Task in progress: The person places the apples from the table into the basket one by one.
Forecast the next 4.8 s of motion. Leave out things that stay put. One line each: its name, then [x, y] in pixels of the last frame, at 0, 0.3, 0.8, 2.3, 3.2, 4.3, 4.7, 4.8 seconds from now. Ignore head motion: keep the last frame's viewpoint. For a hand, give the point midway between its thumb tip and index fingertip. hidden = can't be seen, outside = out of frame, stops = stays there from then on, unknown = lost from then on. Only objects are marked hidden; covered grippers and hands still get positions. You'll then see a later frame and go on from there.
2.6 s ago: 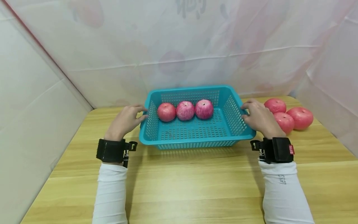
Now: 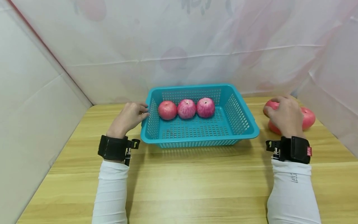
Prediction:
red apple: [279, 124] [279, 124] [279, 124] [279, 124] [277, 125] [278, 119] [279, 117] [279, 116]
right hand: [275, 104] [280, 104] [283, 105] [283, 115] [277, 120] [279, 112] [280, 109] [281, 109]

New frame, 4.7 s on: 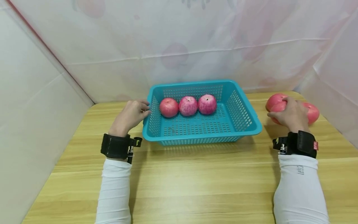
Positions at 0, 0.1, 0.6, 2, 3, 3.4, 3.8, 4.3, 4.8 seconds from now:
red apple: [282, 113] [282, 113] [279, 110] [267, 98] [250, 99] [240, 97] [235, 98] [230, 97] [226, 96]
right hand: [283, 105] [284, 105] [280, 101] [265, 89] [245, 94] [235, 94] [231, 95] [226, 93] [221, 93]

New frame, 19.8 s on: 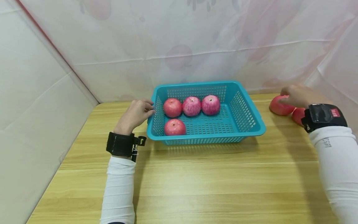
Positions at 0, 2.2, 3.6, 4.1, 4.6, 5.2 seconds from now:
red apple: [306, 116] [306, 116] [307, 119] [308, 114] [310, 108] [305, 101]

